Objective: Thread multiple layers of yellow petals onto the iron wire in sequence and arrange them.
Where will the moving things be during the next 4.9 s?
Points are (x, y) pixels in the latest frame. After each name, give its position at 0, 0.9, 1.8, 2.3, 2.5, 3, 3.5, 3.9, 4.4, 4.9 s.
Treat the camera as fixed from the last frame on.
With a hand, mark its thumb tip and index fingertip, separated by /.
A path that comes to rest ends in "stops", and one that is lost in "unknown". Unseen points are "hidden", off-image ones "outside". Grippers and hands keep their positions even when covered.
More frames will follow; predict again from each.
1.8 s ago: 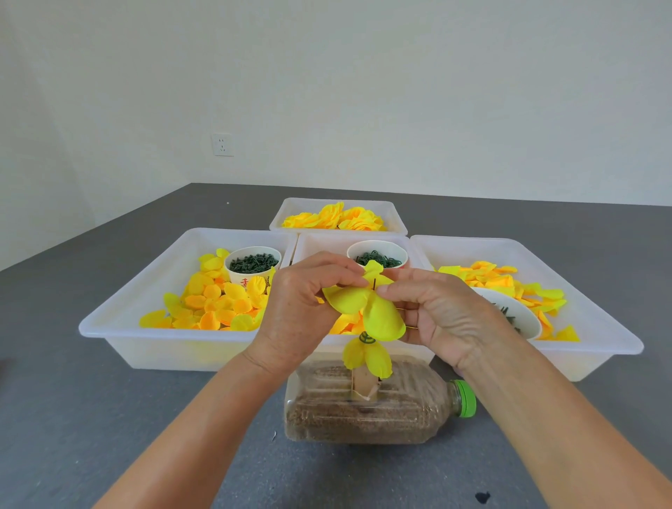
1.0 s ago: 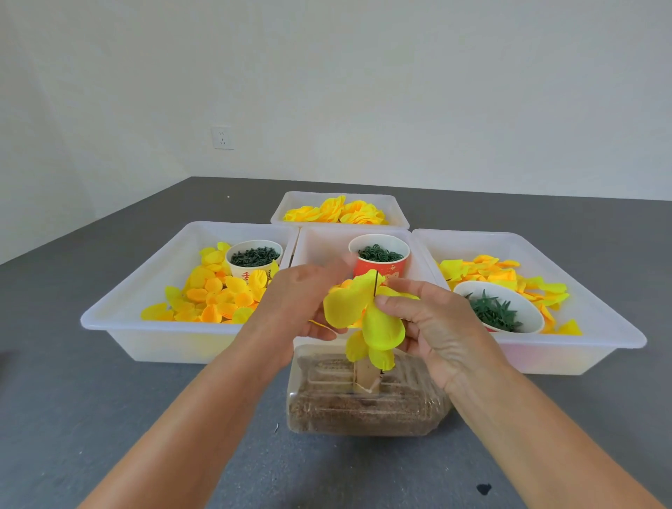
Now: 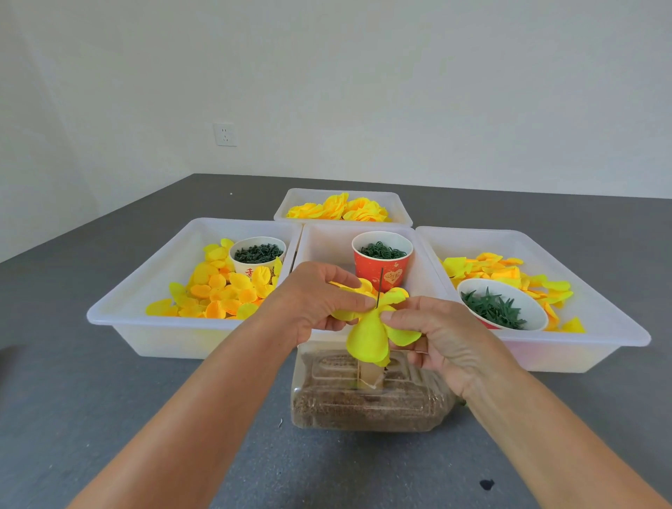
yellow rounded petal layer: (374, 322) (376, 332) (377, 335) (374, 341) (376, 343) (374, 345) (376, 346) stops
left hand: (375, 305)/(364, 287) (373, 317)/(367, 296) (370, 320)/(373, 297) (376, 317)/(379, 306) (378, 320)/(374, 313) (386, 322)/(380, 311) (385, 325)/(380, 320) stops
right hand: (375, 318)/(382, 310) (375, 324)/(379, 314) (373, 322)/(375, 310) (364, 318)/(378, 312) (368, 321)/(378, 318) (375, 337)/(383, 320) (378, 339)/(383, 323) (390, 296)/(389, 287) (387, 288)/(384, 290) (402, 272)/(402, 273)

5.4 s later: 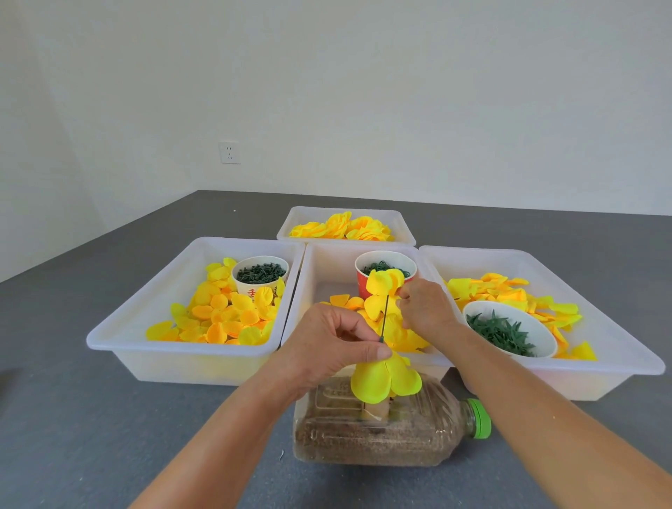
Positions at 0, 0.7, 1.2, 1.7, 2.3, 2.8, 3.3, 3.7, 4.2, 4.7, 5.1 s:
yellow rounded petal layer: (384, 294) (394, 315) (402, 308) (393, 295) (383, 287) (386, 282) (383, 271) (383, 273) (390, 275) (390, 301) (390, 304)
left hand: (390, 355)/(385, 350) (391, 356)/(385, 350) (390, 357)/(386, 350) (391, 340)/(385, 346) (375, 292)/(372, 287) (377, 284)/(373, 270) (363, 278)/(368, 265) (361, 287)/(367, 277) (370, 289)/(381, 270) (374, 307)/(379, 294) (376, 309)/(376, 298)
right hand: (398, 300)/(400, 306) (400, 314)/(407, 317) (387, 283)/(380, 304) (391, 295)/(385, 286) (385, 297)/(380, 274) (388, 288)/(387, 274) (419, 254)/(404, 259) (387, 281)/(374, 268) (388, 277)/(380, 266) (384, 290)/(376, 282) (384, 296)/(381, 289)

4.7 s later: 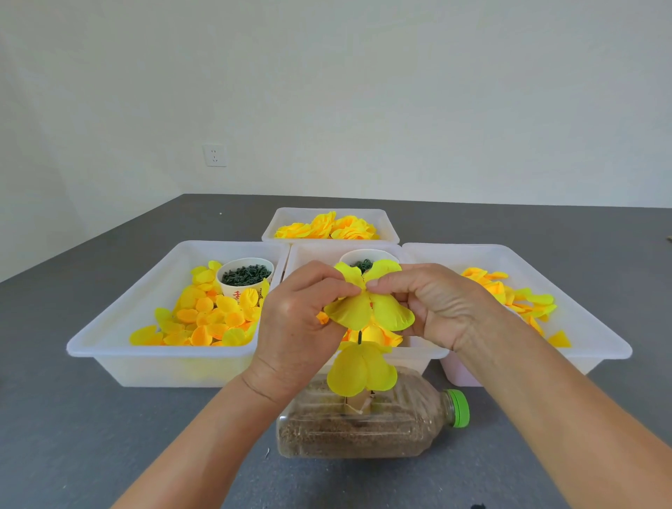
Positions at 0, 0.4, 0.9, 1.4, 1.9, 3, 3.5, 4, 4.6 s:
yellow rounded petal layer: (368, 297) (367, 300) (365, 297) (367, 300) (367, 304) (367, 335) (368, 336) (369, 339) (369, 346)
left hand: (351, 304)/(356, 290) (354, 305)/(353, 295) (352, 297)/(353, 290) (348, 296)/(350, 295) (348, 309)/(351, 300) (347, 340)/(352, 332) (349, 342)/(352, 331) (360, 345)/(357, 342) (348, 357)/(362, 328)
right hand: (361, 287)/(355, 280) (361, 293)/(358, 286) (359, 291)/(357, 282) (358, 293)/(350, 279) (359, 301)/(353, 287) (358, 332)/(350, 316) (357, 332)/(345, 316) (360, 341)/(349, 324) (363, 345)/(348, 324)

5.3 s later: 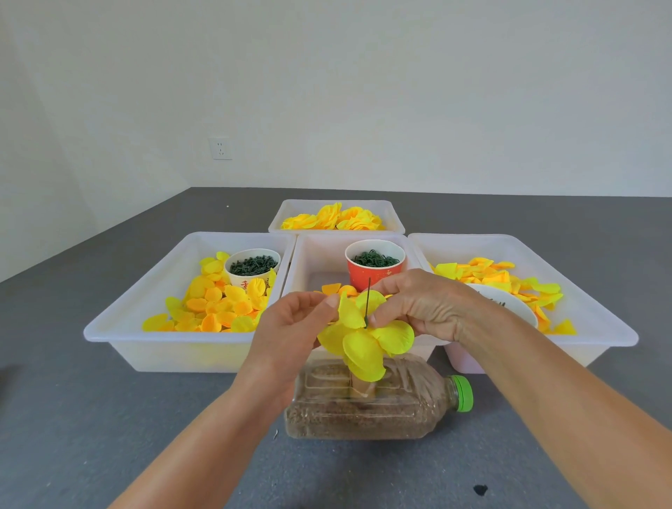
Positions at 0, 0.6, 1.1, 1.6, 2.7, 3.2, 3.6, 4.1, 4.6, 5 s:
yellow rounded petal layer: (364, 333) (366, 335) (365, 334) (367, 348) stops
left hand: (334, 296)/(336, 302) (354, 329)/(342, 309) (356, 330)/(350, 305) (360, 326)/(362, 322) (373, 322)/(367, 317) (371, 329)/(365, 331) (378, 328)/(365, 330) (376, 330)/(369, 331) stops
right hand: (367, 329)/(354, 310) (366, 334)/(355, 307) (366, 334)/(356, 290) (357, 334)/(362, 325) (364, 333)/(365, 322) (365, 336)/(368, 327) (366, 331)/(366, 326) (373, 331)/(370, 326) (379, 322)/(375, 318) (376, 323)/(373, 321)

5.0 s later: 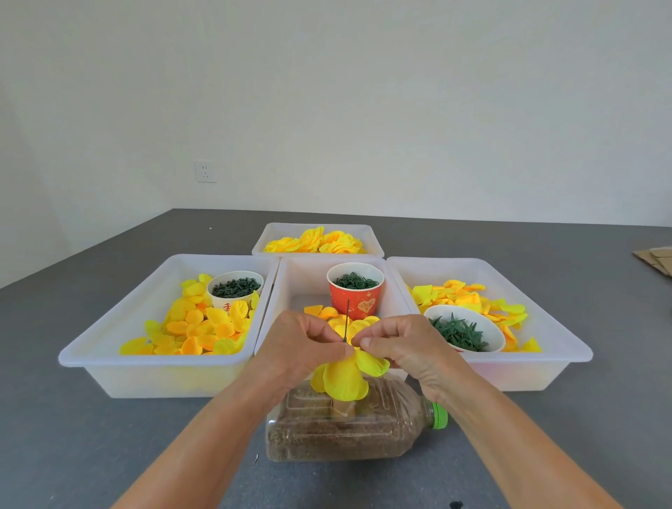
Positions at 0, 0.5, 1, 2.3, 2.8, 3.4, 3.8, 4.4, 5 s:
yellow pointed petal layer: hidden hidden hidden (414, 293) (414, 293) (414, 293) (422, 286) (441, 320) (436, 328)
right hand: (356, 343)/(353, 341) (354, 344)/(352, 343) (373, 325)/(369, 325) (444, 292)/(437, 283) (455, 294)/(450, 290) (439, 283)/(433, 287) (448, 280)/(447, 279) (458, 278)/(457, 284) (449, 287)/(446, 284)

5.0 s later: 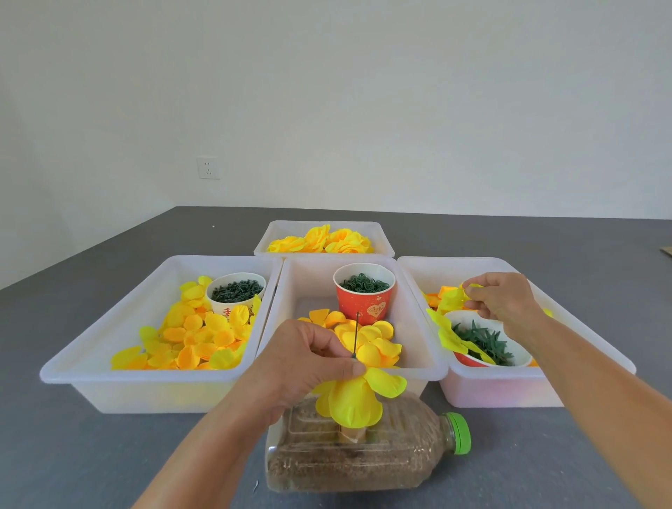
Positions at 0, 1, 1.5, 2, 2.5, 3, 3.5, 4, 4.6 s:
yellow pointed petal layer: (456, 299) (466, 289) (473, 281) (468, 276) (405, 287) (392, 291) (388, 292) (368, 281) (356, 273)
left hand: (367, 372)/(356, 371) (366, 371)/(356, 368) (366, 372)/(356, 369) (363, 373)/(354, 367) (352, 377)/(356, 364) (357, 375)/(360, 361) (341, 336)/(351, 335) (356, 274)/(348, 288) (340, 260)/(338, 267)
right hand: (467, 291)/(465, 288) (473, 273)/(476, 276) (476, 282)/(485, 267) (467, 280)/(478, 267) (401, 295)/(403, 283) (388, 292)/(389, 264) (392, 302)/(386, 268) (369, 280)/(368, 265) (360, 274)/(342, 259)

